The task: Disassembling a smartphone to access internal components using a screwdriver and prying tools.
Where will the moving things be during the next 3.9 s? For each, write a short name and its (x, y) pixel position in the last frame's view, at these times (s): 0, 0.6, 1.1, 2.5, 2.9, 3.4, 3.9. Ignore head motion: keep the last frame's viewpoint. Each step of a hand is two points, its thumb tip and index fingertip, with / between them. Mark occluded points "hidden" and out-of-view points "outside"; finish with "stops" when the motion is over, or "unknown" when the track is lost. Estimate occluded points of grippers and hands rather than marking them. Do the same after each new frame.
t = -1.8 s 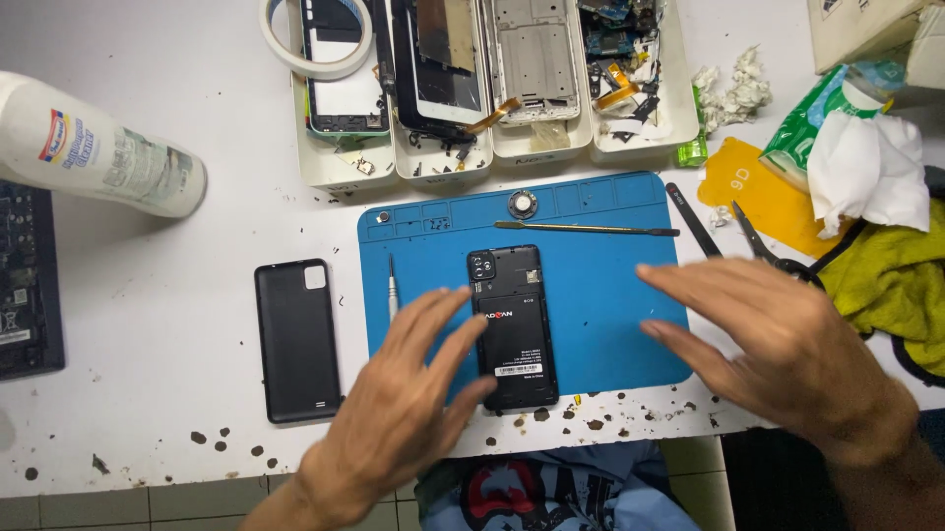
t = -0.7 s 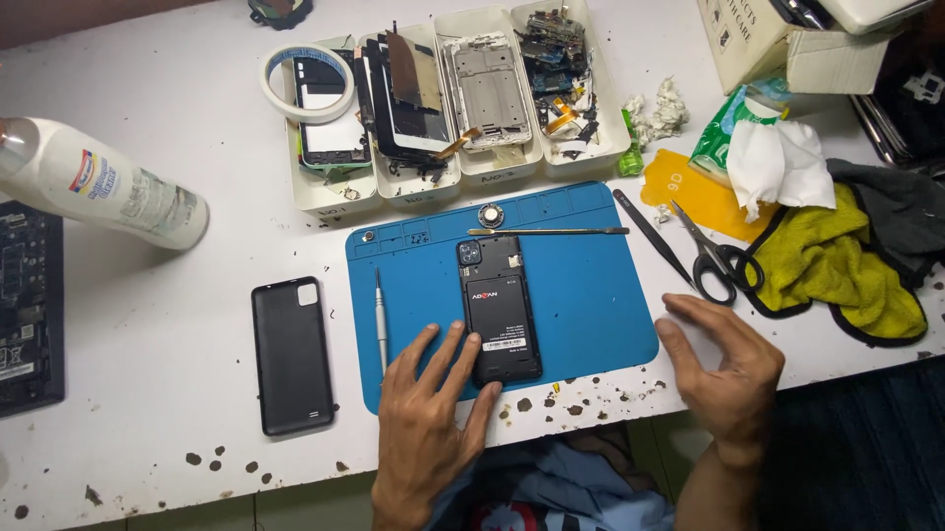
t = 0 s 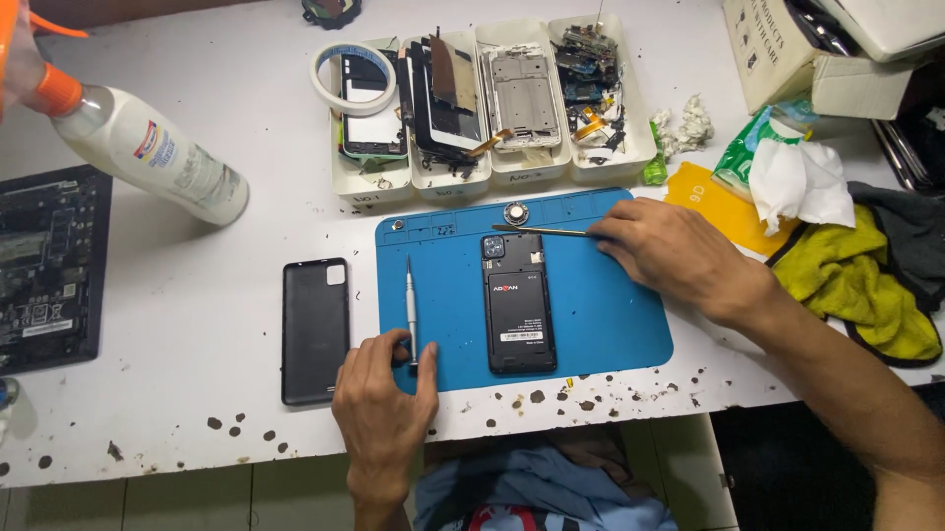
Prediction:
silver precision screwdriver: (412, 313) (400, 303) (556, 320) (562, 226) (549, 222) (572, 230) (570, 224)
thin metal pry tool: (569, 232) (635, 273) (653, 283) stops
left hand: (433, 350)/(409, 340) (392, 348)/(386, 347) (551, 381)/(538, 372) (506, 253)/(513, 214) stops
right hand: (599, 250)/(588, 230) (669, 316)/(670, 302) (546, 368)/(534, 317) (560, 214)/(552, 204) (543, 208)/(535, 201) (576, 218)/(568, 204) (573, 206)/(571, 204)

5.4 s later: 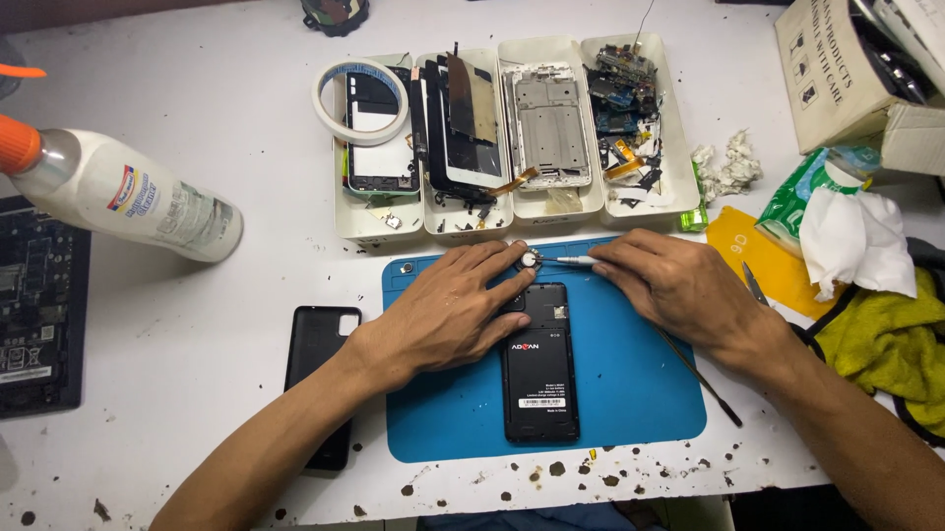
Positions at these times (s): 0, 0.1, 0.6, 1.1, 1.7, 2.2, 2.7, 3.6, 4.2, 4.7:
silver precision screwdriver: (588, 261) (582, 262) (590, 259) (579, 266) (574, 263) (581, 266) (611, 260) (633, 286) (664, 291) (675, 301)
left hand: (528, 317)/(534, 272) (527, 316)/(533, 271) (528, 317)/(534, 269) (530, 317)/(534, 272) (527, 317)/(532, 273) (528, 317)/(534, 269) (527, 323)/(536, 267) (534, 464)/(566, 395) (546, 444)/(556, 390) (352, 397)/(323, 348)
right hand: (596, 264)/(591, 256) (588, 265)/(581, 259) (600, 261)/(594, 251) (579, 266)/(575, 257) (580, 266)/(574, 258) (589, 267)/(580, 257) (612, 276)/(608, 253) (618, 309)/(611, 265) (645, 333)/(673, 311) (672, 322)/(708, 334)

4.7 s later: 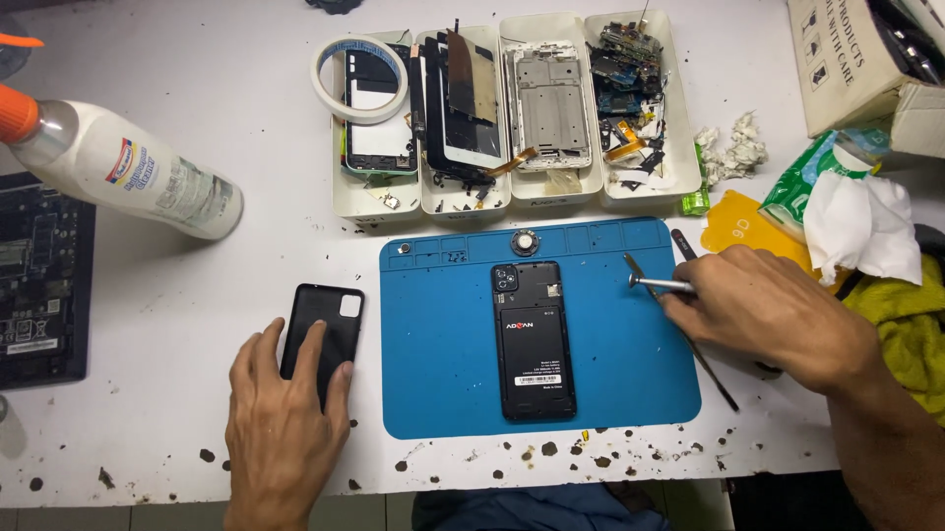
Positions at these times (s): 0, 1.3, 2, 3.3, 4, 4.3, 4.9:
silver precision screwdriver: (672, 285) (686, 220) (602, 217) (560, 250) (562, 228) (569, 224) (569, 237)
left hand: (347, 373)/(319, 325) (435, 403)/(424, 329) (519, 427)/(527, 359) (512, 419)/(526, 359) (504, 382)/(523, 336) (486, 241)/(570, 202) (490, 248)/(581, 209)
right hand: (668, 306)/(704, 318) (659, 232)/(635, 244) (565, 234)/(567, 224) (540, 265)/(546, 256) (550, 239)/(557, 231) (557, 243)/(581, 242) (557, 251)/(563, 242)

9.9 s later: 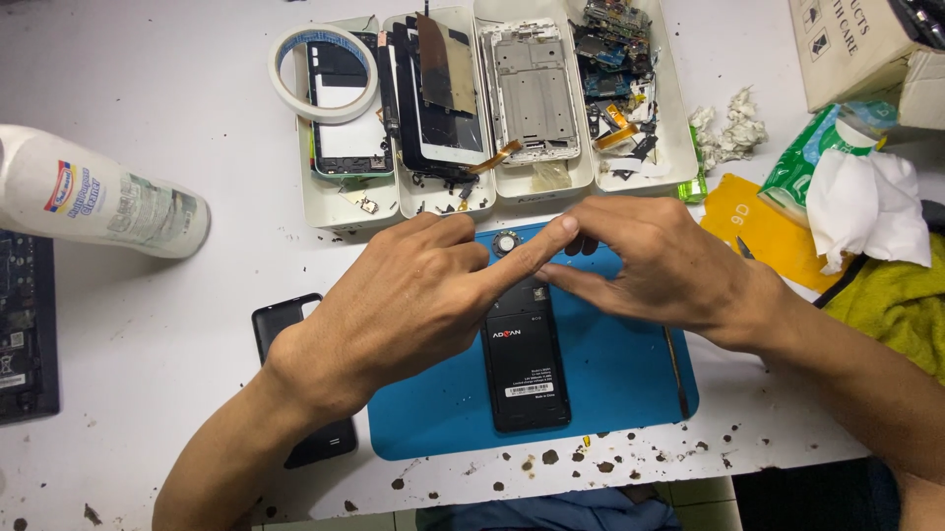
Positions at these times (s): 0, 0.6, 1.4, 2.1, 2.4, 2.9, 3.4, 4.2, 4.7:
left hand: (468, 261)/(566, 215) (462, 266)/(568, 217) (464, 265)/(569, 219) (464, 263)/(569, 219) (462, 265)/(571, 218) (498, 344)/(486, 274) (501, 351)/(488, 279) (528, 406)/(524, 331) (548, 425)/(550, 388)
right hand: (544, 275)/(560, 247) (549, 269)/(549, 242) (548, 272)/(551, 240) (544, 277)/(544, 242) (550, 268)/(562, 254) (549, 267)/(552, 249) (556, 254)/(556, 220) (550, 255)/(554, 231) (554, 250)/(554, 221)

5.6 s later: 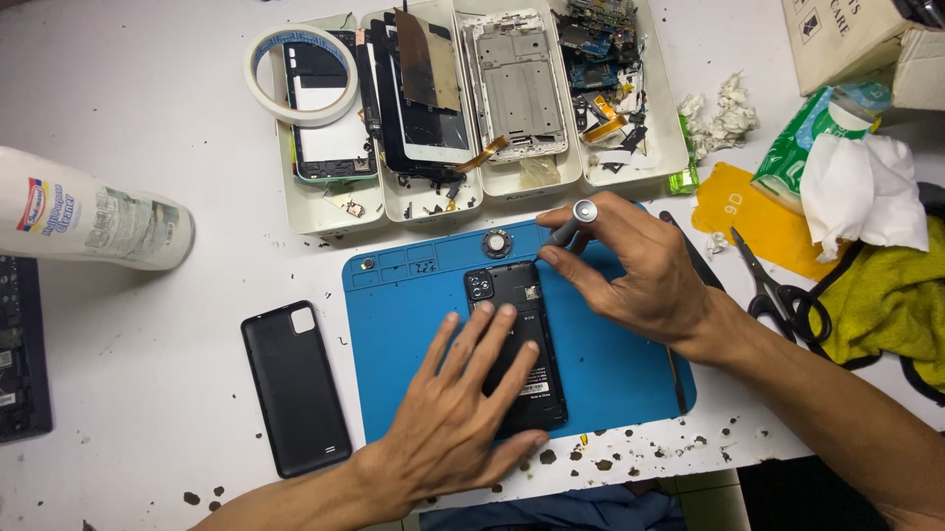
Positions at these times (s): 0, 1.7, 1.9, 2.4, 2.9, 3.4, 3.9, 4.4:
silver precision screwdriver: (567, 229) (561, 228) (564, 228) (572, 232) (582, 234) (570, 235) (642, 172) (725, 113)
right hand: (546, 249)/(545, 225) (551, 248)/(553, 218) (553, 246)/(555, 216) (556, 248)/(557, 212) (555, 252)/(560, 223) (556, 246)/(556, 222) (641, 172)/(633, 157) (740, 105)/(724, 96)

